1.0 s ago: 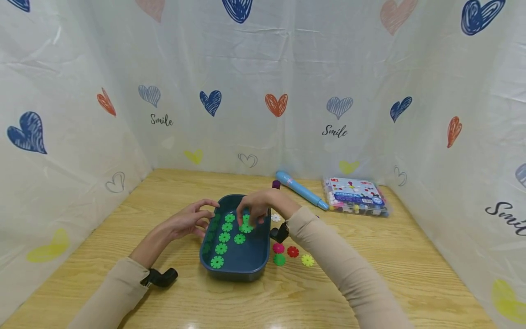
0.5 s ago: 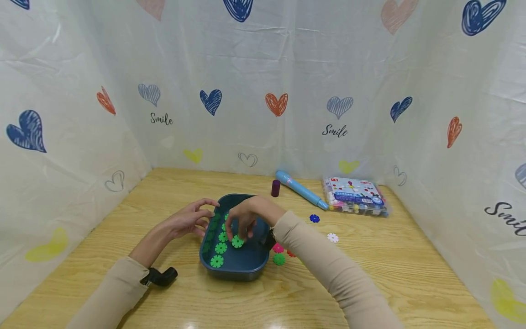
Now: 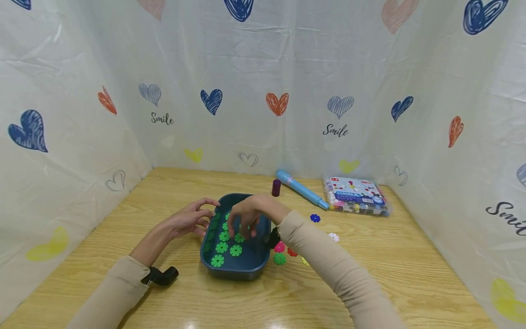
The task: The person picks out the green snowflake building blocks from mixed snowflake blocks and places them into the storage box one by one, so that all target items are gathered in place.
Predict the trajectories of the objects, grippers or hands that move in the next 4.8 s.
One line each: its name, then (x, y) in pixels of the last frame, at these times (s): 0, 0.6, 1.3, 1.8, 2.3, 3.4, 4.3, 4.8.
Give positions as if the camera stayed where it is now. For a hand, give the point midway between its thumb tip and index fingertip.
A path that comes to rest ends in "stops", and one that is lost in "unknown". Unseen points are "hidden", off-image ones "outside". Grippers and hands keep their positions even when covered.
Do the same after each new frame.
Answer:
green snowflake block: (279, 259) (279, 259) (279, 259) (280, 259) (285, 259) (286, 237) (259, 215) (250, 221)
right hand: (235, 240) (267, 228) (278, 257) (277, 262) (282, 261) (284, 241) (254, 214) (244, 220)

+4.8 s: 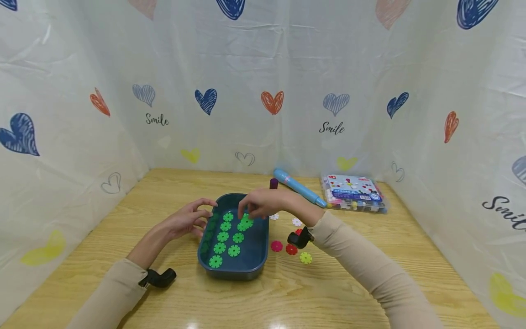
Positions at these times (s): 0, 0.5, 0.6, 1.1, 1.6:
green snowflake block: (247, 221) (242, 240) (241, 243) (236, 256) (237, 261)
right hand: (241, 220) (235, 238) (233, 242) (229, 254) (229, 259)

